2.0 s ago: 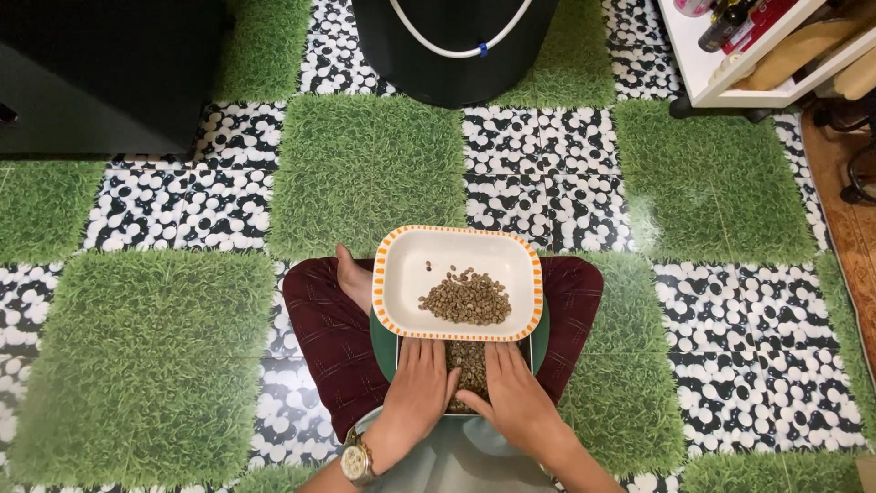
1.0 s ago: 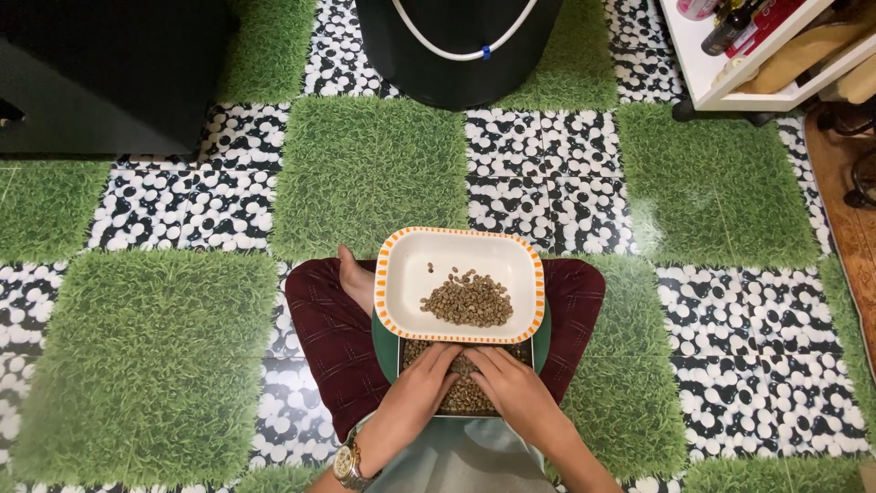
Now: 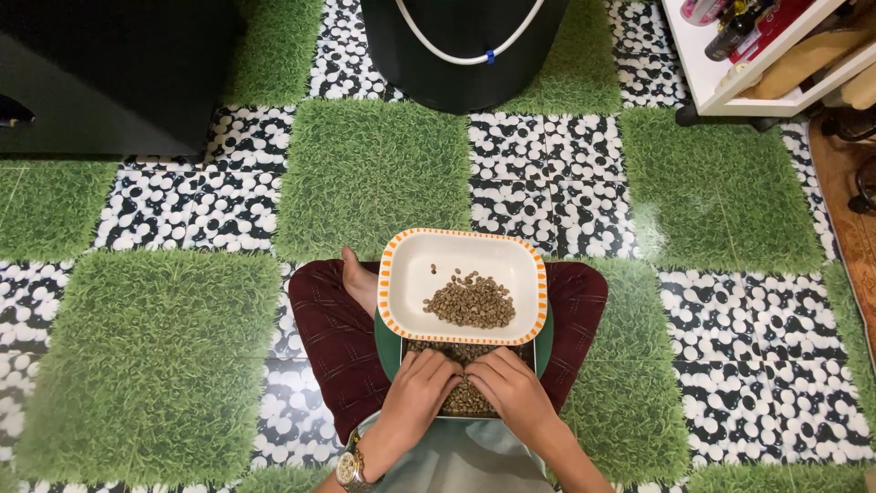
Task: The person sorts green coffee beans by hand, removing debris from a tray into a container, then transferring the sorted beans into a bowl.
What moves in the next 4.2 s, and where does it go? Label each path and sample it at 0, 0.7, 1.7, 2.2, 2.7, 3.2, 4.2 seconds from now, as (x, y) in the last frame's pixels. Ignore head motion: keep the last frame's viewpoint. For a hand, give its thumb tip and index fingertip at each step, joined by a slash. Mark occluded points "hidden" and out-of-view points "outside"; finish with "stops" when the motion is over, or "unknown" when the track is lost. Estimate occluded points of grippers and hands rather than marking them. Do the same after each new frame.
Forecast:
pinch of green coffee beans: hidden (462, 371) (466, 331) (466, 304) (465, 314) hidden hidden
left hand: (458, 379)/(457, 372) (460, 380)/(460, 374) (459, 340)/(463, 332) (447, 320)/(455, 307) (450, 314)/(446, 311) (462, 372)/(462, 367) (455, 370)/(458, 366)
right hand: (473, 379)/(469, 371) (476, 379)/(472, 369) (494, 343)/(489, 332) (490, 322)/(484, 306) (485, 369)/(484, 352) (485, 372)/(480, 346) (484, 371)/(479, 355)

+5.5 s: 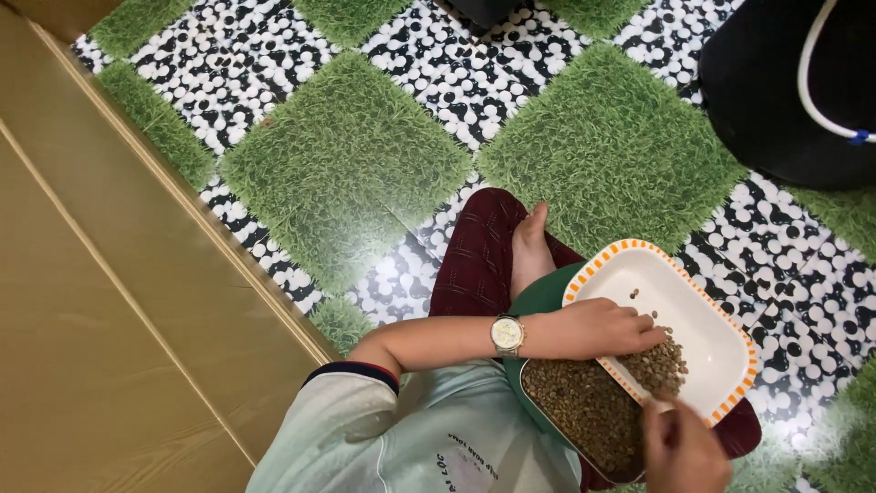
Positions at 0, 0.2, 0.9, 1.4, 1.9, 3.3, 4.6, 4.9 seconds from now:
left hand: (631, 337)/(649, 331) (610, 373)/(635, 366) (606, 383)/(611, 374) (600, 383)/(612, 375) (604, 387)/(605, 376) (606, 395)/(612, 376) (609, 396)/(602, 386) (616, 402)/(605, 389)
right hand: (652, 407)/(662, 397) (602, 415)/(620, 399) (622, 399)/(628, 392) (619, 398)/(627, 392) (622, 401)/(631, 399) (615, 402)/(628, 397) (614, 406)/(625, 410) (656, 398)/(663, 398)

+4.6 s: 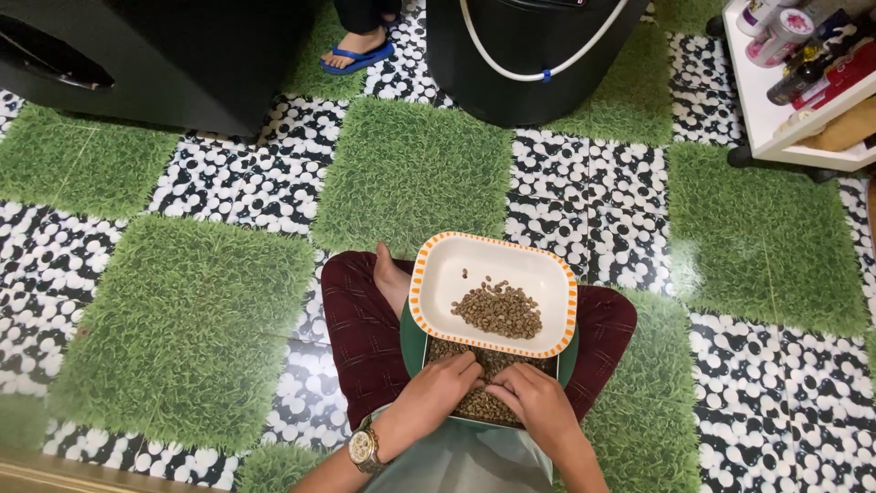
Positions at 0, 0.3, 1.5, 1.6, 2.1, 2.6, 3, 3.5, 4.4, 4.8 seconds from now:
left hand: (478, 387)/(469, 383) (484, 388)/(472, 383) (481, 321)/(491, 302) (482, 323)/(494, 300) (474, 389)/(464, 375) (465, 387)/(470, 378) (464, 397)/(470, 386) (463, 398)/(464, 389) (477, 346)/(482, 338) (474, 393)/(468, 382)
right hand: (490, 391)/(500, 387) (509, 362)/(515, 359) (494, 390)/(503, 375) (495, 389)/(503, 377) (494, 385)/(502, 376) (494, 392)/(498, 380) (505, 397)/(509, 388) (522, 369)/(527, 363) (543, 359)/(550, 357) (528, 389)/(528, 370)

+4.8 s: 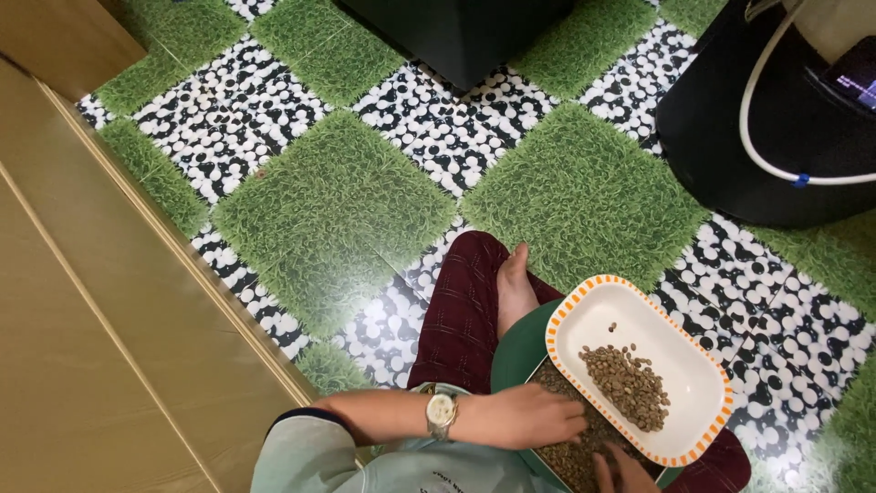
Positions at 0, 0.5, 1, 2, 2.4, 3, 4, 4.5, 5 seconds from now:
left hand: (572, 437)/(570, 422) (556, 424)/(567, 418) (558, 429)/(566, 424) (575, 432)/(572, 426) (609, 423)/(609, 414) (629, 387)/(628, 378) (561, 427)/(573, 421) (553, 424)/(561, 417) (554, 438)/(561, 431)
right hand: (596, 463)/(605, 446) (582, 448)/(591, 435) (584, 450)/(590, 441) (593, 443)/(596, 440) (626, 432)/(632, 434) (602, 450)/(613, 441) (582, 457)/(585, 448) (583, 453)/(589, 449) (583, 460)/(585, 459)

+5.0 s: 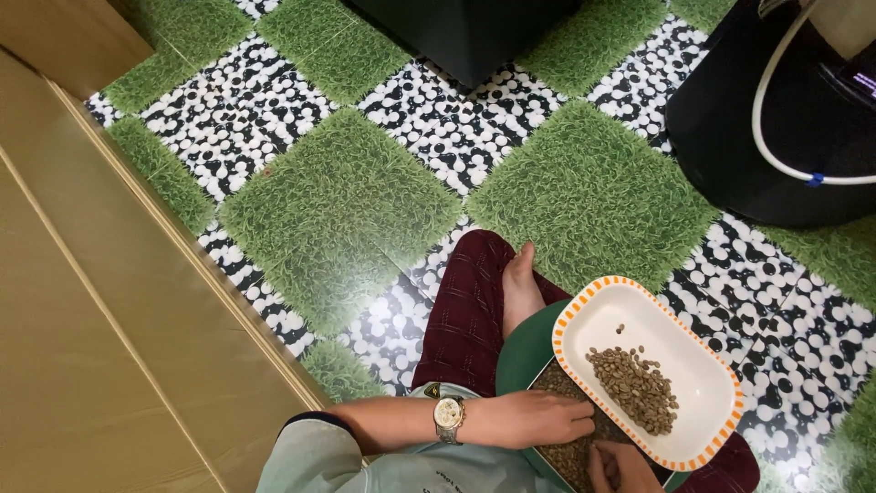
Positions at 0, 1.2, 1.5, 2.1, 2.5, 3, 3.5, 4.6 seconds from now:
left hand: (564, 436)/(571, 429) (639, 423)/(657, 416) (631, 379)/(635, 373) (569, 410)/(575, 402) (580, 416)/(595, 409) (582, 416)/(589, 410) (593, 421)/(588, 405) (597, 425)/(591, 415)
right hand: (593, 456)/(594, 455) (654, 432)/(659, 424) (623, 455)/(629, 445) (597, 445)/(619, 427) (604, 435)/(615, 427) (610, 433)/(614, 430) (606, 440)/(622, 427) (609, 442)/(614, 441)

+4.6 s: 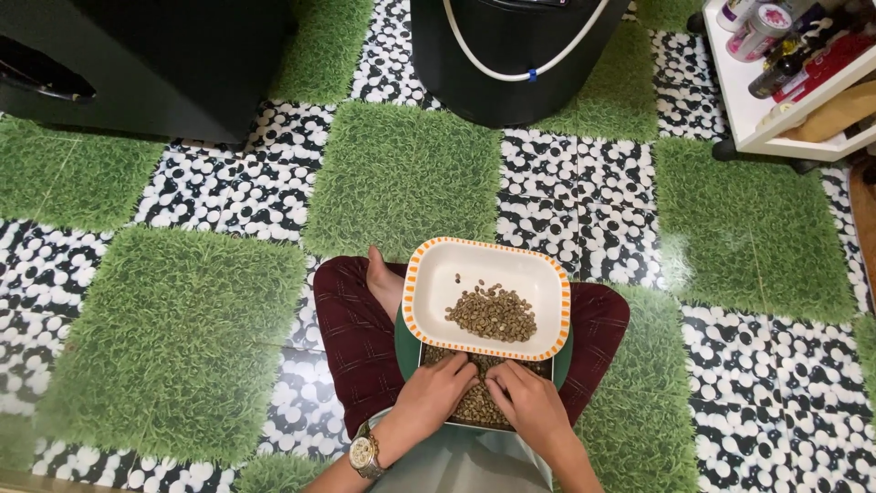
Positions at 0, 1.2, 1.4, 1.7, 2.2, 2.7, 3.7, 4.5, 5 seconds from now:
left hand: (474, 381)/(466, 376) (471, 331)/(468, 323) (470, 363)/(462, 358) (468, 390)/(459, 378) (460, 392)/(462, 385) (454, 395)/(459, 385) (456, 404)/(461, 393) (469, 340)/(477, 325) (470, 400)/(465, 393)
right hand: (492, 386)/(495, 382) (496, 395)/(503, 375) (495, 390)/(499, 379) (494, 388)/(498, 381) (499, 394)/(503, 387) (501, 389)/(503, 385) (497, 392)/(500, 390) (528, 345)/(529, 329) (523, 393)/(524, 370)

